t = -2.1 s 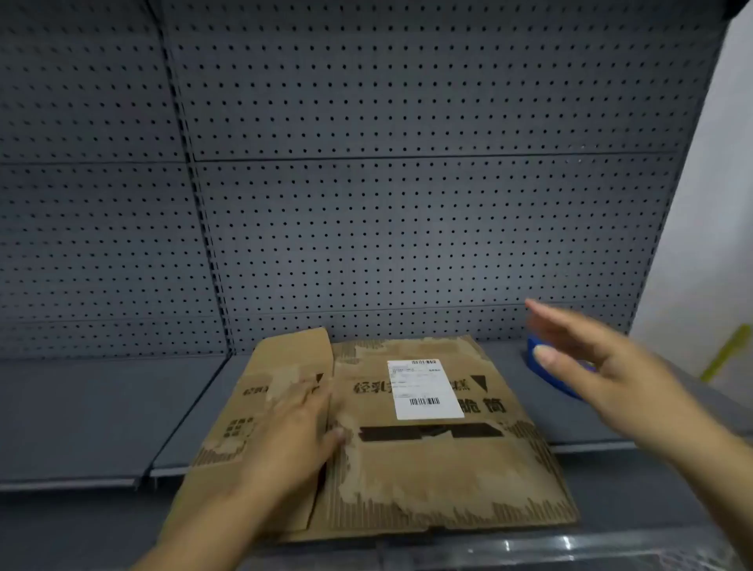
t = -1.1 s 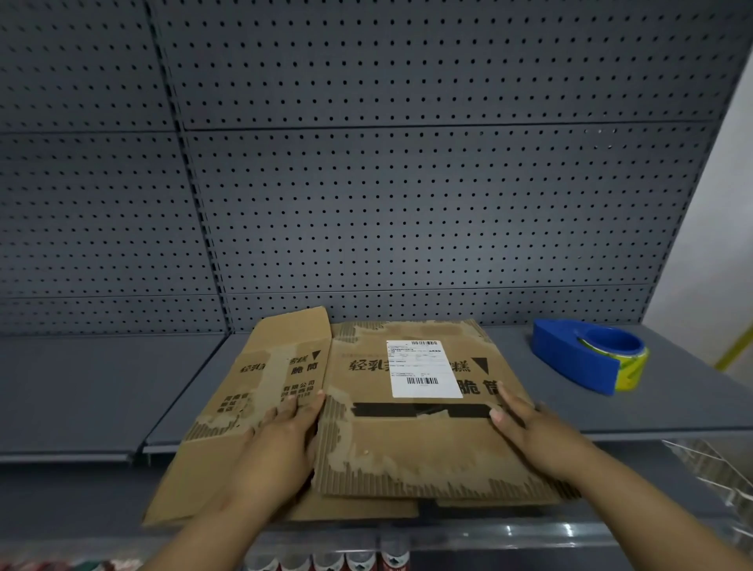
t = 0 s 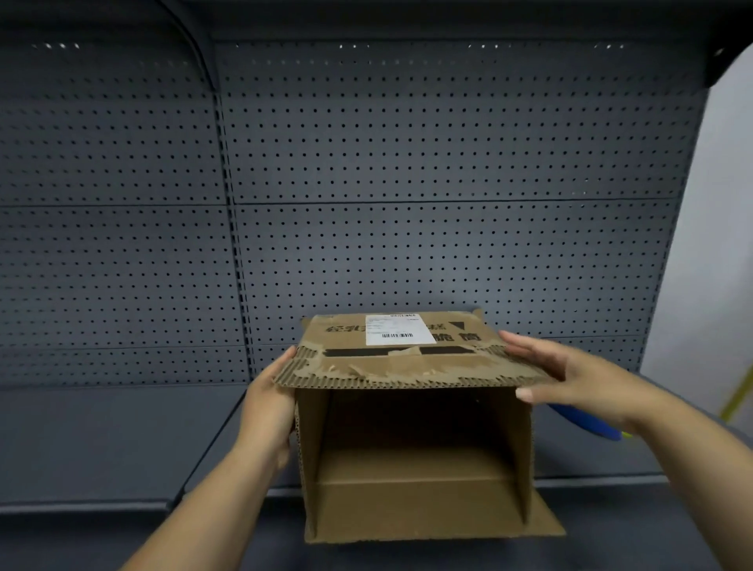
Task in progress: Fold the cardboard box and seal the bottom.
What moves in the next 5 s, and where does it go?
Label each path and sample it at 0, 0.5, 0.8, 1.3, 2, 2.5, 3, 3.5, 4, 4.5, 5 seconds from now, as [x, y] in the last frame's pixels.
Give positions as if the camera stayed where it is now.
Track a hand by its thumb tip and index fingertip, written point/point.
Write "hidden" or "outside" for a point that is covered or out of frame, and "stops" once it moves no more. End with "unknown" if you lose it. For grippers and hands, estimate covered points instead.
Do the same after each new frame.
brown cardboard box: [412, 418] [420, 412] [422, 407] [426, 405] [425, 411] [421, 412] [415, 409] [415, 404] [417, 396] [415, 397] [409, 390]
left hand: [301, 361]/[298, 337] [304, 363]/[299, 345] [337, 370]/[336, 337] [351, 370]/[327, 325] [351, 377]/[310, 320] [331, 432]/[333, 340] [354, 394]/[336, 340] [360, 382]/[341, 332] [359, 385]/[342, 335] [414, 430]/[393, 348] [426, 415]/[416, 354]
right hand: [511, 401]/[492, 335] [517, 321]/[510, 321] [521, 324]/[520, 324] [525, 379]/[520, 321] [511, 366]/[526, 324] [544, 450]/[508, 333] [489, 402]/[488, 336] [453, 429]/[458, 351] [448, 466]/[430, 365] [442, 446]/[437, 349] [547, 338]/[563, 312]

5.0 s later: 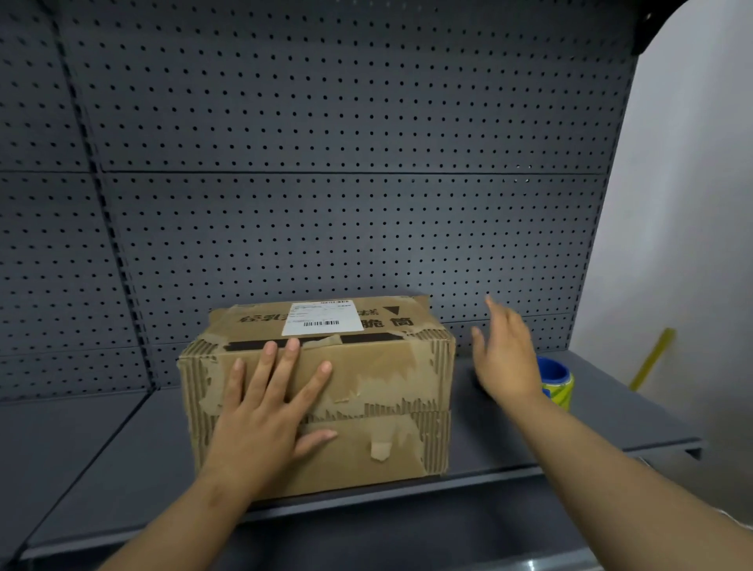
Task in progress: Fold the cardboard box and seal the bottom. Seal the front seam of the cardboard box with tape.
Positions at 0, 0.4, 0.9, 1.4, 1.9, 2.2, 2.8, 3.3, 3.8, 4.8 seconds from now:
brown cardboard box: [320, 394] [311, 398] [307, 399] [313, 397] [326, 395] [332, 391] [341, 391] stops
blue tape dispenser with yellowish tape roll: [548, 383] [521, 377] [506, 380] [488, 307] [446, 326] [416, 366] [433, 496] hidden hidden outside
left hand: [335, 424]/[323, 353] [335, 427]/[324, 358] [336, 426]/[326, 357] [338, 436]/[324, 364] [335, 471]/[316, 378] [308, 525]/[295, 399] [259, 328]/[314, 347] [331, 397]/[353, 414] [309, 450]/[318, 487] [222, 540]/[229, 541]
right hand: [475, 326]/[491, 296] [527, 397]/[520, 355] [500, 414]/[489, 360] [501, 352]/[488, 291] [473, 370]/[451, 290] [457, 401]/[426, 317] [482, 472]/[437, 370] outside/[565, 456] outside/[584, 497] outside/[525, 520]

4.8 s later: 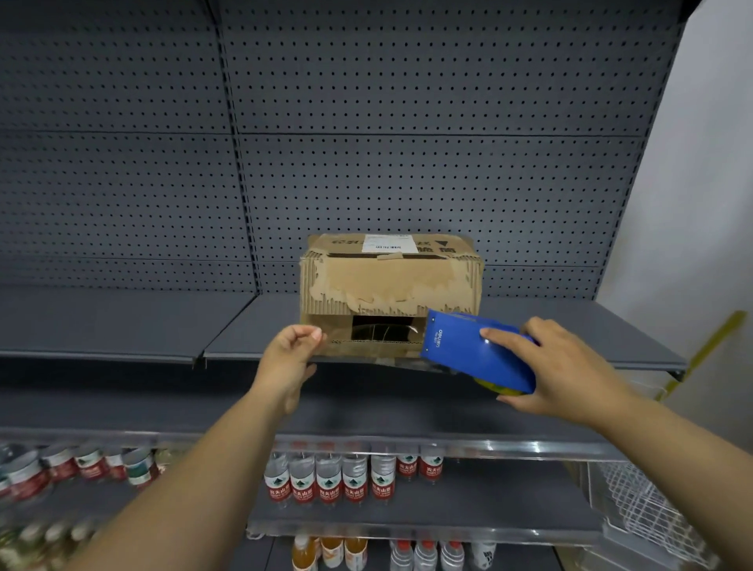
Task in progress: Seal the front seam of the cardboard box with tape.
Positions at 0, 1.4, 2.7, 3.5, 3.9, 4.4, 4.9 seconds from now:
blue tape dispenser with yellowish tape roll: [482, 351] [427, 311] [420, 309] [419, 311] [422, 312] [488, 307] [485, 298]
left hand: [319, 331]/[323, 332] [292, 296]/[295, 295] [291, 292]/[291, 290] [331, 277]/[290, 271] [337, 285]/[303, 284] [336, 284]/[303, 282] [408, 282]/[401, 247]
right hand: [507, 412]/[487, 334] [444, 354]/[436, 294] [436, 353]/[428, 294] [435, 354]/[426, 297] [450, 360]/[430, 296] [508, 344]/[489, 284] [501, 333]/[483, 290]

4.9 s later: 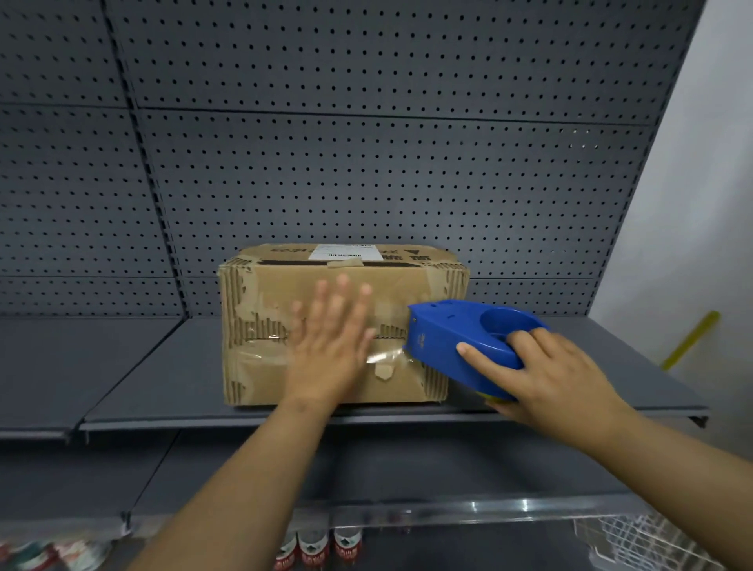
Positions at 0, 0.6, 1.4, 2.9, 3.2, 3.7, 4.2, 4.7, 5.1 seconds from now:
brown cardboard box: [344, 325] [343, 327] [347, 329] [338, 331] [336, 331] [339, 330] [331, 327] stops
blue tape dispenser with yellowish tape roll: [474, 345] [499, 349] [539, 348] [550, 367] [513, 360] [507, 371] [540, 371] [520, 305] [513, 283]
left hand: [369, 323]/[357, 276] [396, 333]/[403, 294] [398, 339]/[406, 300] [398, 344]/[406, 307] [396, 346]/[403, 307] [398, 344]/[406, 305] [392, 337]/[397, 297] [426, 359]/[455, 346] [441, 373]/[438, 364]
right hand: [497, 392]/[473, 337] [541, 406]/[507, 333] [573, 401]/[541, 329] [605, 419]/[543, 353] [561, 422]/[509, 364] [554, 427]/[508, 362] [591, 419]/[533, 370] [546, 357]/[522, 294] [530, 334]/[515, 270]

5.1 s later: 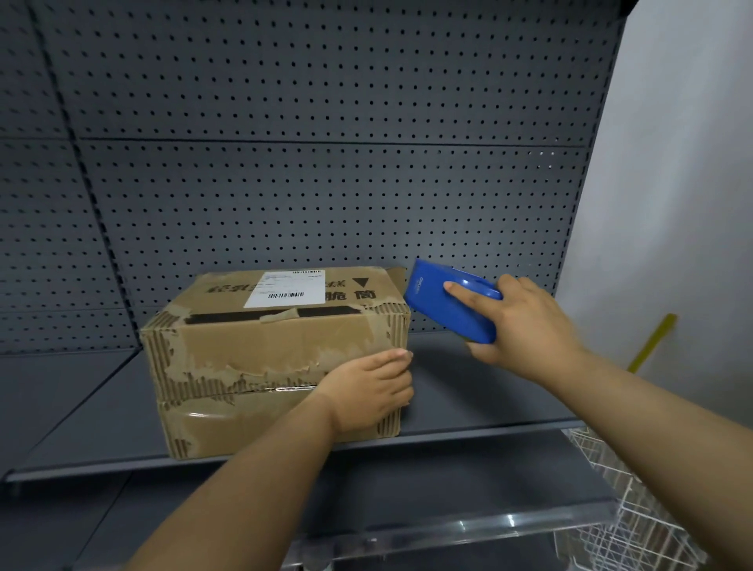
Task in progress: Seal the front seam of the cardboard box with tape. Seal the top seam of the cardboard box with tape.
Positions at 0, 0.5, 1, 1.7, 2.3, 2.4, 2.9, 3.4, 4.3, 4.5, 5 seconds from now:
brown cardboard box: [279, 359] [291, 359] [291, 359] [291, 359] [291, 359] [291, 359] [291, 359] [293, 357] [293, 359] [298, 349] [297, 305]
blue tape dispenser with yellowish tape roll: [456, 303] [418, 239] [146, 215] outside outside outside [65, 439] [76, 459] [69, 453] [86, 414] [117, 315]
left hand: [394, 395]/[392, 386] [284, 207]/[274, 198] [68, 116]/[105, 166] outside/[5, 248] [80, 287]/[71, 300] [100, 299]/[87, 313] [166, 301]/[137, 318] [158, 315]/[164, 312] [175, 333]/[196, 304] [189, 304]/[207, 291] [209, 235]/[189, 260]
right hand: [475, 352]/[457, 290] [418, 302]/[425, 212] [158, 297]/[163, 169] outside outside/[5, 407] outside/[19, 425] outside/[112, 382] outside/[124, 395] outside/[131, 382] [13, 457]/[154, 346] [83, 327]/[110, 332]

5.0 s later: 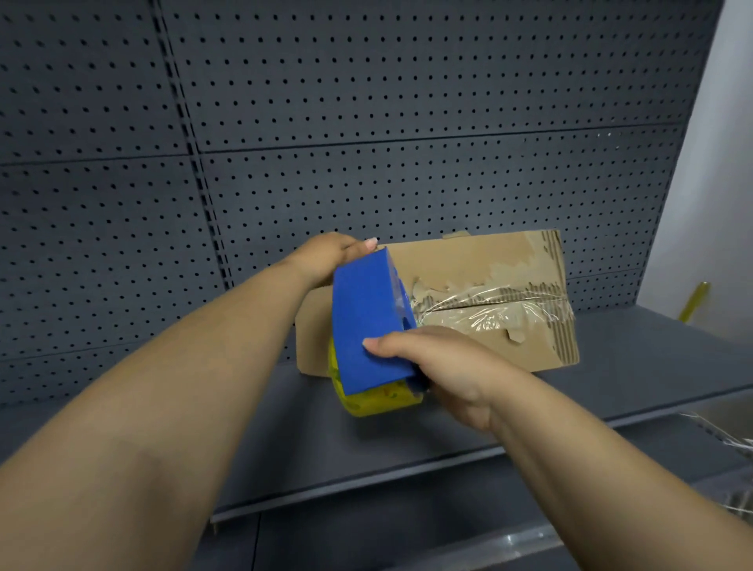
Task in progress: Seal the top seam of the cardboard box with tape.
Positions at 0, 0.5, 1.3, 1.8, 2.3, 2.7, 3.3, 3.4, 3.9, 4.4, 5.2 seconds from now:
brown cardboard box: [453, 306] [450, 305] [459, 301] [466, 303] [469, 301] [471, 299] [482, 295] [482, 294] [479, 299] stops
blue tape dispenser with yellowish tape roll: [372, 332] [378, 363] [392, 409] [391, 409] [400, 406] [399, 415] [428, 387] [432, 387] [427, 403] [436, 466] [425, 445]
left hand: [375, 242]/[361, 269] [375, 237]/[363, 253] [370, 227]/[356, 260] [344, 225]/[370, 222] [357, 242]/[370, 252] [381, 268]/[355, 232] [388, 243]/[364, 222] [391, 241]/[366, 220] [385, 258]/[378, 236] [384, 259]/[375, 243] [409, 320]/[420, 282]
right hand: [356, 348]/[354, 351] [366, 397]/[350, 384] [376, 449]/[357, 432] [373, 452]/[354, 426] [381, 443]/[361, 427] [378, 462]/[361, 442] [397, 409]/[389, 405] [401, 401]/[392, 399] [392, 416]/[389, 408] [416, 500]/[390, 482] [403, 415]/[390, 435]

